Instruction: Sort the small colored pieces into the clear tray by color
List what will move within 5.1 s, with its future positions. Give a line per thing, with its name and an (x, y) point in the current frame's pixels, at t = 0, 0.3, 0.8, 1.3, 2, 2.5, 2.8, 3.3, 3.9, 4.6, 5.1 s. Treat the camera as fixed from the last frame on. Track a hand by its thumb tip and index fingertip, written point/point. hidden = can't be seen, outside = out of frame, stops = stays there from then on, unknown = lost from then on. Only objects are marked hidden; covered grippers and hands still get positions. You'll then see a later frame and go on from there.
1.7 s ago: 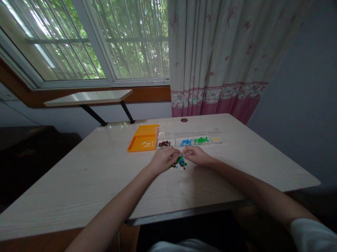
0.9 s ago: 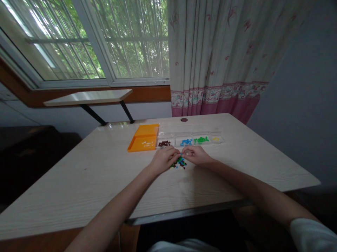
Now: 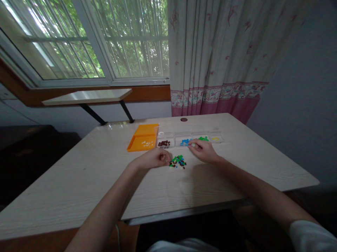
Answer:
small green piece: hidden hidden hidden hidden (180, 154) (180, 154) (180, 154) (188, 144) (193, 138) (198, 137) hidden
left hand: (169, 165)/(169, 164) (170, 168)/(170, 167) (170, 169)/(170, 167) (170, 169)/(170, 166) (180, 154)/(179, 156) (181, 153)/(180, 156) (181, 153)/(180, 156) (165, 162)/(166, 163) (166, 162)/(167, 162) (164, 160)/(165, 163) (174, 159)/(177, 159)
right hand: (190, 147)/(188, 146) (192, 145)/(190, 143) (192, 141)/(192, 140) (191, 144)/(190, 144) (182, 155)/(181, 151) (182, 155)/(182, 153) (182, 155)/(181, 153) (189, 147)/(188, 144) (196, 141)/(194, 138) (200, 139)/(198, 137) (182, 159)/(180, 157)

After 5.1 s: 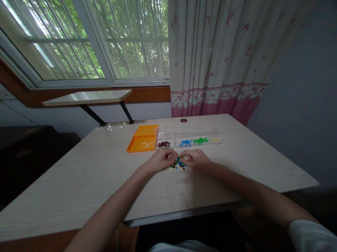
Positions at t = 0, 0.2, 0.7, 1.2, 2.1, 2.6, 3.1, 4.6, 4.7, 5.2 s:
small blue piece: (179, 158) (179, 159) (180, 156) (191, 142) hidden hidden hidden hidden hidden hidden
small white piece: hidden hidden hidden hidden (179, 154) (179, 155) (179, 153) (148, 141) (148, 142) hidden
left hand: (174, 161)/(176, 160) (176, 161)/(177, 161) (176, 159)/(177, 157) (181, 171)/(182, 171) (178, 156)/(178, 157) (177, 157)/(177, 157) (178, 156)/(177, 155) (147, 141)/(145, 142) (147, 141)/(146, 141) (178, 156)/(178, 155)
right hand: (181, 160)/(180, 158) (181, 160)/(180, 158) (182, 158)/(181, 157) (192, 144)/(191, 143) (186, 150)/(184, 149) (181, 157)/(180, 155) (182, 156)/(180, 154) (190, 163)/(188, 164) (190, 162)/(187, 164) (182, 154)/(182, 157)

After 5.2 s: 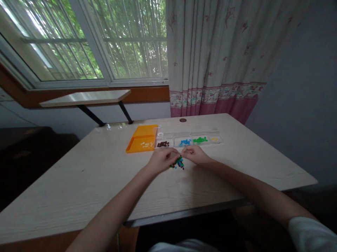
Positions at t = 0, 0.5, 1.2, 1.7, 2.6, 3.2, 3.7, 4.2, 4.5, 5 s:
small dark brown piece: (180, 155) (180, 153) (180, 152) (173, 145) (156, 144) stops
bright green piece: hidden hidden hidden hidden hidden (181, 155) (180, 154) (180, 153) (189, 143) (192, 141)
left hand: (178, 156)/(177, 155) (178, 155)/(178, 155) (178, 154)/(178, 153) (172, 147)/(172, 145) (156, 144)/(154, 144) (178, 156)/(178, 155) (178, 156)/(178, 155) (177, 155)/(177, 153) (171, 157)/(173, 156) (171, 157)/(174, 159)
right hand: (181, 154)/(182, 157) (180, 153)/(181, 156) (180, 153)/(180, 155) (182, 165)/(185, 164) (185, 159)/(185, 159) (183, 153)/(185, 158) (183, 153)/(182, 155) (183, 154)/(182, 153) (190, 145)/(189, 142) (193, 143)/(191, 140)

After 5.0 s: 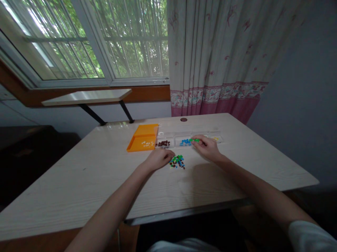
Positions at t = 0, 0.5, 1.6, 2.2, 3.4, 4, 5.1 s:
small green piece: hidden hidden (180, 153) (181, 153) (190, 143) (199, 135) hidden
left hand: (171, 156)/(175, 158) (172, 157)/(175, 159) (181, 154)/(180, 154) (182, 155)/(180, 155) (172, 159)/(174, 161) (173, 158)/(173, 160) (170, 158)/(171, 159)
right hand: (193, 143)/(192, 140) (197, 138)/(196, 135) (182, 154)/(182, 153) (183, 155)/(182, 154) (192, 145)/(191, 144) (200, 136)/(199, 135) (188, 151)/(186, 152)

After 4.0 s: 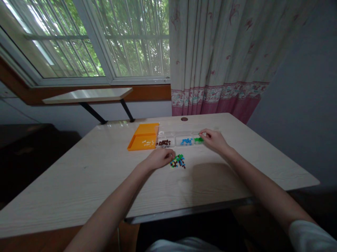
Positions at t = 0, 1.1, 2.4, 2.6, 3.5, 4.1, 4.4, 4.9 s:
small green piece: hidden hidden (187, 146) (187, 145) (190, 143) (202, 137) hidden hidden
left hand: (174, 158)/(174, 160) (170, 157)/(172, 159) (174, 156)/(175, 156) (174, 158)/(177, 158) (173, 157)/(175, 157) (173, 156)/(174, 156) (177, 153)/(177, 155) (182, 152)/(181, 155)
right hand: (201, 135)/(200, 135) (188, 151)/(186, 151) (188, 148)/(186, 146) (189, 148)/(187, 145) (191, 145)/(189, 142) (204, 138)/(203, 137) (193, 144)/(191, 143) (183, 154)/(183, 152)

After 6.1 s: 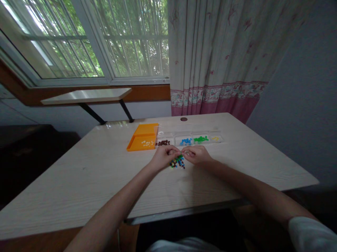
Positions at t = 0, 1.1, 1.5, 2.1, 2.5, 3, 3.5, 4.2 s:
small green piece: (181, 153) (196, 137) (203, 136) hidden hidden hidden hidden hidden
small green piece: hidden hidden hidden (181, 163) (189, 162) (182, 156) (181, 154) (188, 145)
left hand: (180, 154)/(179, 154) (173, 155)/(175, 156) (175, 152)/(177, 152) (174, 153)/(177, 152) (172, 153)/(176, 153) (182, 157)/(182, 159) (182, 157)/(180, 158) (173, 155)/(179, 155)
right hand: (183, 154)/(182, 153) (198, 138)/(196, 137) (205, 136)/(204, 137) (182, 163)/(181, 159) (193, 165)/(191, 161) (184, 157)/(184, 155) (185, 156)/(182, 154) (189, 147)/(188, 146)

